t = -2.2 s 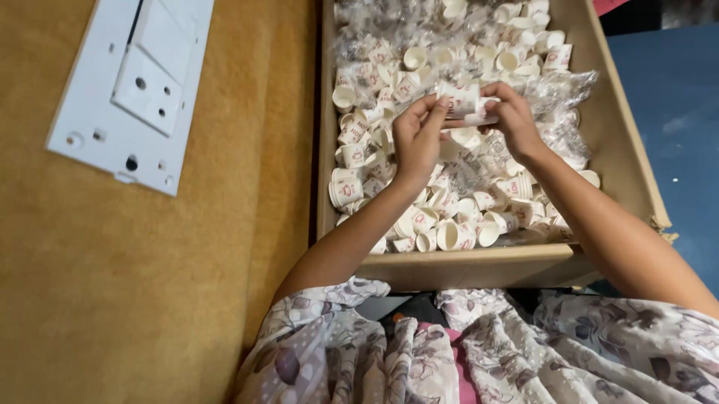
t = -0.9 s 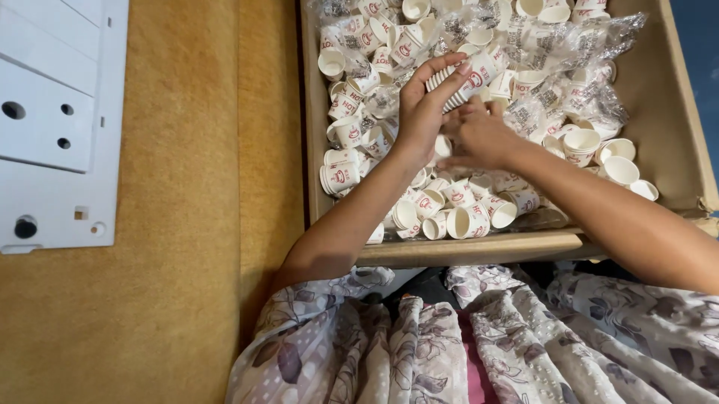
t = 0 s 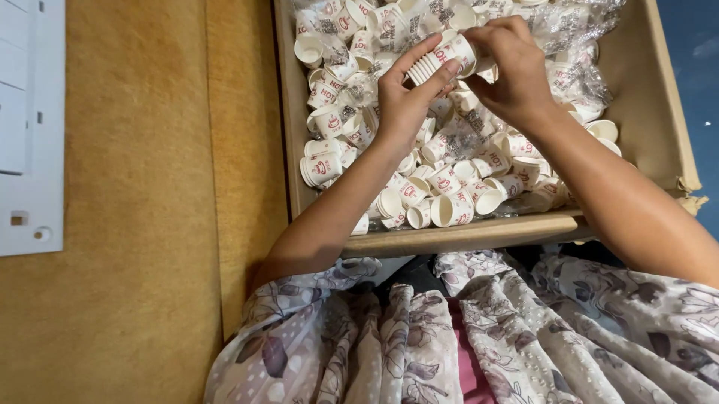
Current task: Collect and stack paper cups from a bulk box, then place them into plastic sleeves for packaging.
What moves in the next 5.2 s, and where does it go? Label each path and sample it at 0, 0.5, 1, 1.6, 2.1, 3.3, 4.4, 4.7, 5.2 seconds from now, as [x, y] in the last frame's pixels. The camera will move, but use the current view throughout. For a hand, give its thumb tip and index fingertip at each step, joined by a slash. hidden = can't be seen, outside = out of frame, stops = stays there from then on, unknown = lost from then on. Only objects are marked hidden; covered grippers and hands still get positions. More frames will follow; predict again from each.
stack of white paper cups: [440, 62] [434, 52] [445, 65] [456, 89] [434, 60] [451, 105] [447, 83] [457, 95] [455, 96]
white paper cup with red print: hidden hidden hidden [482, 40] [436, 32] hidden hidden hidden hidden
left hand: [452, 66]/[442, 38] [444, 53]/[437, 38] [442, 53]/[452, 55] [462, 79]/[468, 68] [443, 58]/[444, 49] [466, 97]/[460, 80] [456, 67]/[459, 67] [467, 82]/[469, 78] [461, 76]/[465, 82]
right hand: [468, 70]/[469, 36] [462, 74]/[483, 39] [463, 107]/[462, 77] [489, 49]/[499, 15] [448, 154]/[437, 136] [470, 65]/[467, 40] [484, 78]/[501, 59] [478, 99]/[491, 72] [501, 45]/[486, 43]

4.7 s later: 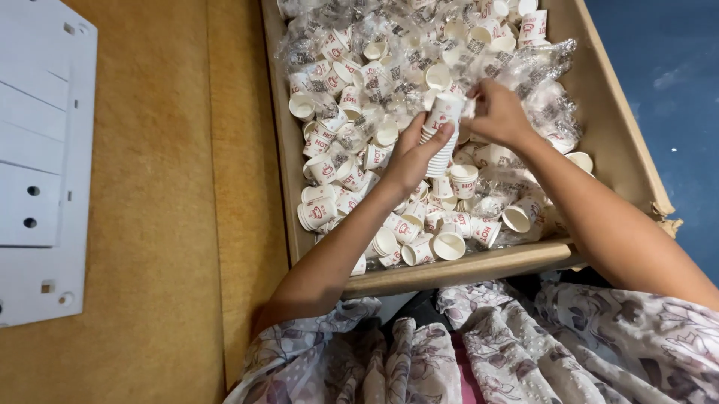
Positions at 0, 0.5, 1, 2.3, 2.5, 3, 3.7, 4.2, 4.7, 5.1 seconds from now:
stack of white paper cups: [440, 135] [439, 136] [448, 149] [452, 141] [454, 142] [454, 144] [450, 139] [443, 126] stops
white paper cup with red print: hidden hidden hidden hidden hidden hidden [481, 61] [447, 97] stops
left hand: [447, 124]/[450, 119] [442, 119]/[448, 122] [451, 131]/[459, 136] [450, 123]/[462, 127] [453, 124]/[462, 130] [453, 126]/[463, 128] [445, 121]/[459, 121] [441, 112]/[448, 103] stops
right hand: [462, 134]/[472, 109] [475, 89]/[462, 88] [475, 96]/[487, 92] [455, 142]/[454, 123] [445, 152]/[442, 133] [450, 121]/[454, 118] [483, 74]/[496, 37] [468, 78]/[452, 77] [459, 153]/[453, 144] [450, 148]/[446, 142]

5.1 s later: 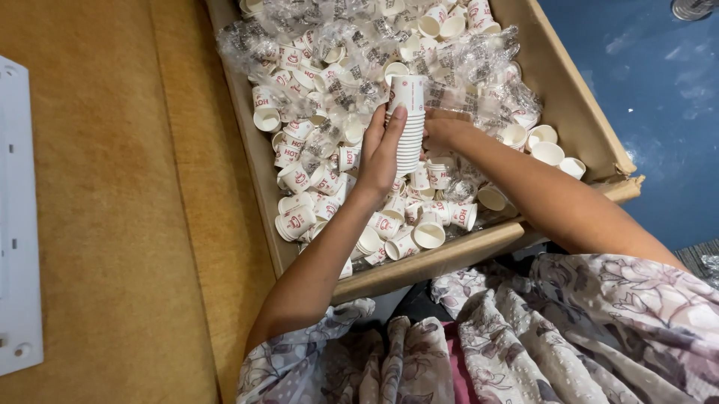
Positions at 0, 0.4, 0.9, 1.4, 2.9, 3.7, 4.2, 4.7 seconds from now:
stack of white paper cups: [407, 123] [407, 125] [405, 130] [391, 111] [412, 114] [417, 115] [400, 108] [405, 106]
left hand: [399, 110]/[411, 105] [399, 110]/[412, 107] [404, 114]/[389, 96] [390, 108]/[370, 76] [415, 117]/[398, 79] [417, 120]/[401, 84] [410, 115]/[382, 77] [412, 112]/[385, 74]
right hand: [424, 142]/[419, 137] [423, 116]/[425, 94] [430, 99]/[416, 67] [413, 145]/[408, 143] [450, 124]/[447, 119] [440, 58]/[435, 25] [430, 53]/[413, 32] [435, 185]/[403, 155]

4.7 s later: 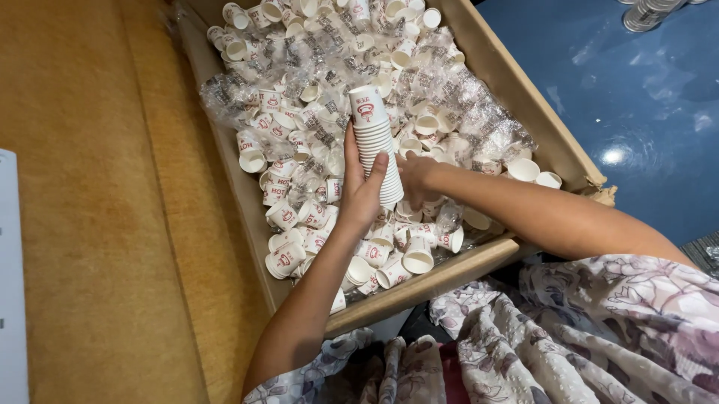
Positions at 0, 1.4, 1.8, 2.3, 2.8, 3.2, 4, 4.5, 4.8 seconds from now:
stack of white paper cups: [376, 146] [382, 168] [387, 157] [380, 147] [458, 98] [693, 108] outside stops
clear printed plastic sleeve: hidden hidden hidden hidden hidden [449, 201] [655, 180] [669, 202] [684, 218]
white paper cup with red print: hidden [413, 96] [415, 74] [382, 107] hidden hidden hidden hidden hidden
left hand: [383, 151]/[355, 119] [392, 170]/[366, 129] [395, 169]/[372, 122] [393, 160]/[370, 136] [412, 162]/[391, 130] [450, 213]/[445, 188] [547, 193]/[567, 182] [672, 142]/[717, 152] outside
right hand: [420, 211]/[386, 186] [427, 101]/[400, 95] [425, 82]/[407, 74] [402, 144]/[375, 112] [451, 154]/[442, 117] [636, 145]/[674, 122] outside outside outside

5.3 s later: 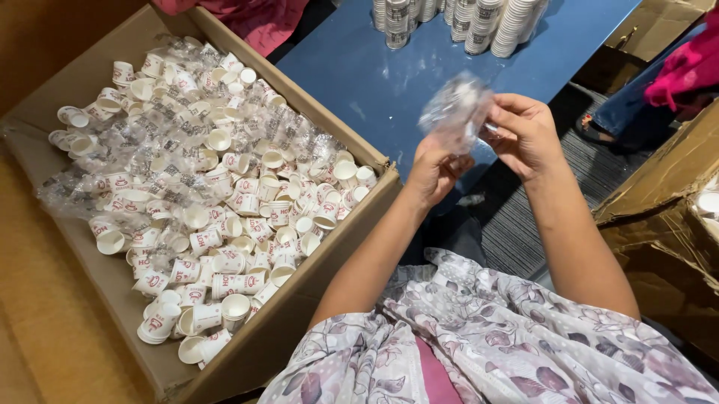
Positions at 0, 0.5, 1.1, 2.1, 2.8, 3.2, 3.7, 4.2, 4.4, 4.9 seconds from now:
stack of white paper cups: [454, 115] [454, 115] [454, 115] [454, 115] [457, 124] [431, 132] [468, 211] [461, 142] [454, 136] [470, 149]
clear printed plastic sleeve: [456, 112] [470, 132] [531, 97] [481, 77] [474, 113] [449, 120] [479, 200] [466, 138] [456, 133] [473, 146]
left hand: [455, 133]/[460, 120] [447, 129]/[441, 129] [432, 116]/[437, 104] [441, 105]/[440, 111] [436, 138]/[430, 147] [428, 138]/[428, 139] [405, 111]/[419, 122] [475, 152]/[446, 104] [467, 146]/[443, 115] [464, 148]/[449, 121]
right hand: [498, 105]/[487, 100] [487, 125]/[479, 98] [472, 131]/[462, 108] [481, 105]/[477, 98] [463, 139]/[465, 133] [457, 123]/[439, 125] [464, 133]/[462, 139] [531, 80]/[536, 90] [483, 121]/[494, 124] [482, 139]/[504, 142]

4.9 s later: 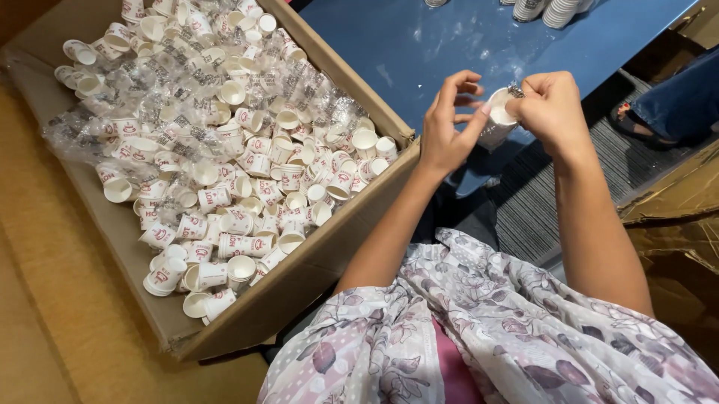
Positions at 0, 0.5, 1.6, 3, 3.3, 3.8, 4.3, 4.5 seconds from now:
stack of white paper cups: [499, 117] [471, 110] [540, 28] hidden hidden hidden hidden hidden
clear printed plastic sleeve: [500, 114] [471, 110] [540, 28] hidden hidden hidden hidden hidden
short stack of white paper cups: hidden hidden hidden [223, 169] [218, 160] [212, 165] [226, 154] [212, 156]
left hand: [494, 114]/[481, 82] [458, 123]/[483, 86] [267, 184]/[275, 141] [232, 159]/[217, 153] [219, 156]/[211, 146] [193, 168]/[197, 159] [215, 157]/[221, 150] [201, 154]/[222, 152]
right hand: [514, 106]/[538, 112] [500, 104]/[494, 107] [505, 69]/[542, 52] [292, 208]/[294, 196] [298, 208]/[291, 198] [253, 142]/[257, 145] [233, 157]/[226, 145] [232, 152]/[226, 143]

